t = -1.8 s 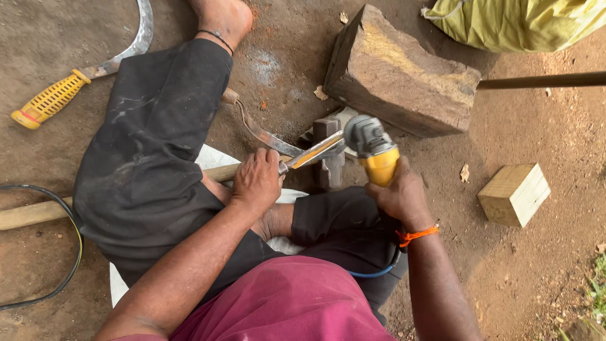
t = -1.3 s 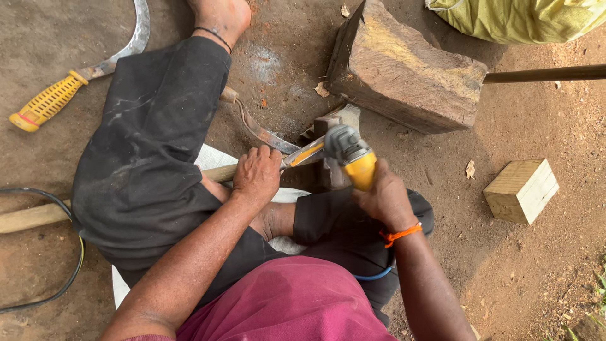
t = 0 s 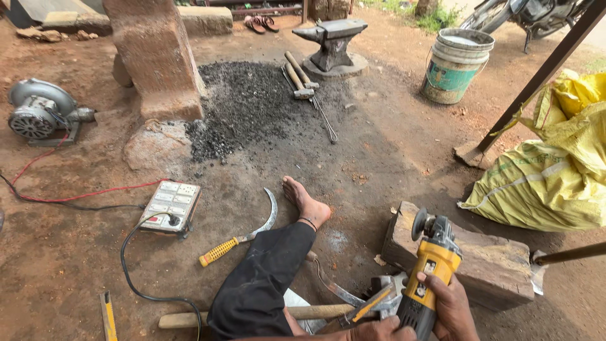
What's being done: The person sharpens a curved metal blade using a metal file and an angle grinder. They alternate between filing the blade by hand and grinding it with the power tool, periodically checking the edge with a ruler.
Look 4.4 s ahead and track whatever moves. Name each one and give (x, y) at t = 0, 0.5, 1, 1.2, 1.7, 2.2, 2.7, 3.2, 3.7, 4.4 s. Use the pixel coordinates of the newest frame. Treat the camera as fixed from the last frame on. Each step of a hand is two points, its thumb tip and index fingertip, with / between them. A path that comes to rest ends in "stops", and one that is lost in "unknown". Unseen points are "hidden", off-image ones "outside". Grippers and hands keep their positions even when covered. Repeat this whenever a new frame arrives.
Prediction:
yellow angle grinder: (431, 271) (384, 284) (155, 269) (61, 290) (3, 339) outside (2, 335) (8, 334) (20, 336) hidden
metal file with wooden handle: (364, 310) (364, 310) (364, 310) (364, 310) (364, 310) (364, 310) (364, 310) (364, 310) (364, 310) (351, 290)
left hand: (325, 199)/(285, 182) (367, 331)/(379, 312) (190, 297)/(179, 278) (110, 304)/(78, 311) outside (42, 333)/outside outside outside (210, 232)/(188, 212) (244, 204)/(227, 191)
right hand: (424, 276)/(424, 264) (381, 289)/(373, 271) (350, 297)/(350, 275) (310, 293)/(304, 298) (292, 279)/(274, 304) (306, 280)/(292, 301) (317, 271)/(306, 286) (399, 212)/(380, 203) (349, 296)/(346, 268) (335, 318)/(345, 294)

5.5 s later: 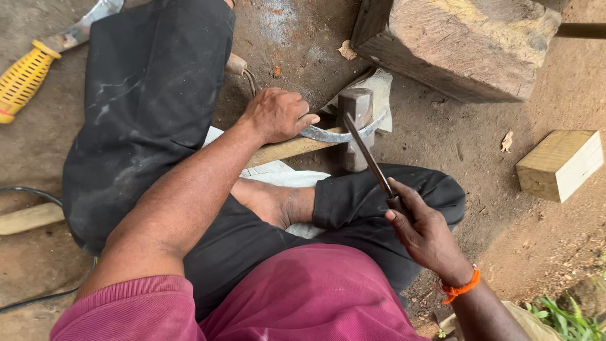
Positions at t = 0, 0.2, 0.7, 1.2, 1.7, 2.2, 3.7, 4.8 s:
metal file with wooden handle: (375, 168) (374, 159) (368, 164) (335, 125) (335, 108) (350, 154) (351, 162) (312, 98)
sickle with wooden handle: (309, 132) (310, 131) (315, 132) (316, 135) (309, 130) (320, 132) (319, 136) (324, 140)
left hand: (318, 117)/(299, 113) (317, 122)/(296, 116) (322, 123)/(301, 115) (324, 123)/(302, 118) (324, 120)/(307, 114) (329, 126)/(311, 120) (330, 128)/(312, 122) (332, 131)/(313, 125)
right hand: (388, 215)/(393, 178) (396, 213)/(399, 179) (400, 217)/(396, 184) (361, 180)/(358, 145) (359, 162)/(365, 121) (376, 207)/(374, 173) (387, 219)/(384, 189) (337, 154)/(335, 115)

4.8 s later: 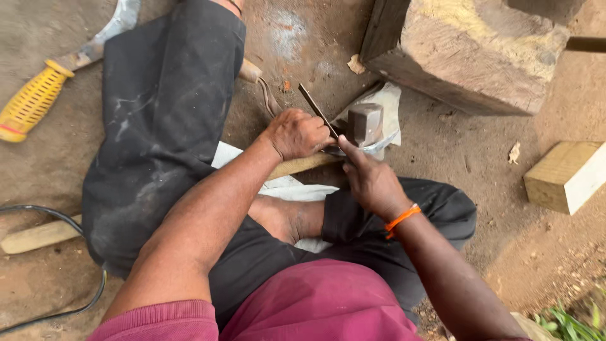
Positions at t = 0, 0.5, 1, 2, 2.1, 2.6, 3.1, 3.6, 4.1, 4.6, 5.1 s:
metal file with wooden handle: (332, 131) (367, 178) (356, 167) (359, 168) (343, 138) (338, 133) (366, 177) (363, 166) (367, 179) (345, 145) (337, 136)
right hand: (344, 166)/(341, 127) (392, 229)/(390, 194) (371, 205)/(367, 173) (368, 201)/(365, 169) (358, 185)/(357, 152) (350, 170)/(344, 135) (383, 215)/(379, 179) (373, 204)/(369, 169) (392, 224)/(387, 190) (360, 186)/(359, 151) (349, 171)/(346, 135)

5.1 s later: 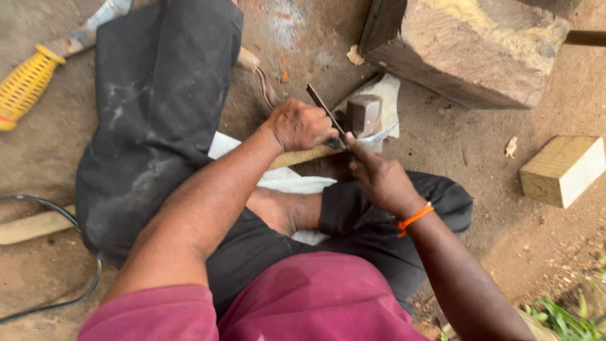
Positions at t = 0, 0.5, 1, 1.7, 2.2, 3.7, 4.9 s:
metal file with wooden handle: (338, 129) (367, 172) (346, 137) (371, 164) (359, 156) (365, 168) (356, 131)
right hand: (349, 165)/(347, 128) (385, 219)/(383, 182) (360, 180)/(358, 144) (389, 209)/(389, 173) (379, 200)/(375, 167) (383, 211)/(382, 176) (361, 165)/(361, 130)

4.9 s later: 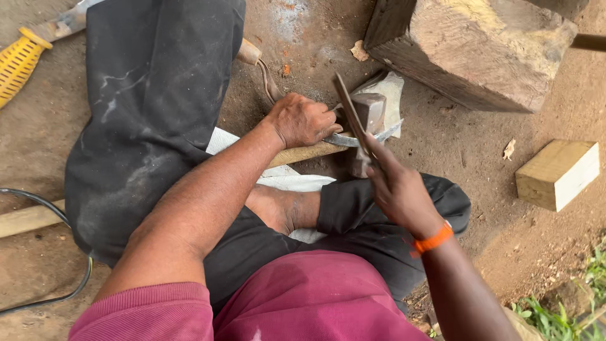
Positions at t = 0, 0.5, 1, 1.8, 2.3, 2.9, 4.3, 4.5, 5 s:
metal file with wooden handle: (361, 134) (359, 168) (403, 159) (365, 169) (351, 138) (368, 143) (375, 146) (369, 169) (347, 133)
right hand: (365, 169)/(365, 133) (365, 199)/(365, 162) (404, 203)/(410, 182) (378, 212)/(378, 175) (355, 173)/(354, 136) (375, 185)/(379, 161) (386, 187)/(388, 151) (382, 208)/(382, 173) (361, 178)/(360, 146)

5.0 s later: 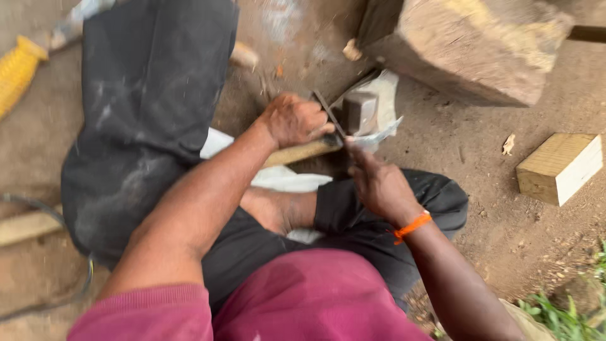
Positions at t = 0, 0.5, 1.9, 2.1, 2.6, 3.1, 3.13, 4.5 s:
metal file with wooden handle: (341, 134) (332, 123) (346, 129) (347, 170) (363, 123) (380, 156) (382, 159) (314, 122)
sickle with wooden handle: (328, 139) (324, 138) (314, 141) (315, 147) (320, 139) (327, 133) (331, 139) (314, 135)
left hand: (331, 130)/(313, 124) (328, 128)/(311, 120) (324, 130)/(308, 127) (323, 133)/(305, 129) (323, 138)/(303, 123) (335, 145)/(312, 119) (333, 137)/(309, 116) (305, 119)/(287, 115)
right hand: (357, 179)/(355, 147) (347, 169)/(345, 135) (355, 165)/(356, 132) (376, 217)/(374, 187) (363, 164)/(369, 129) (387, 203)/(388, 176) (388, 204)/(391, 176) (329, 166)/(326, 130)

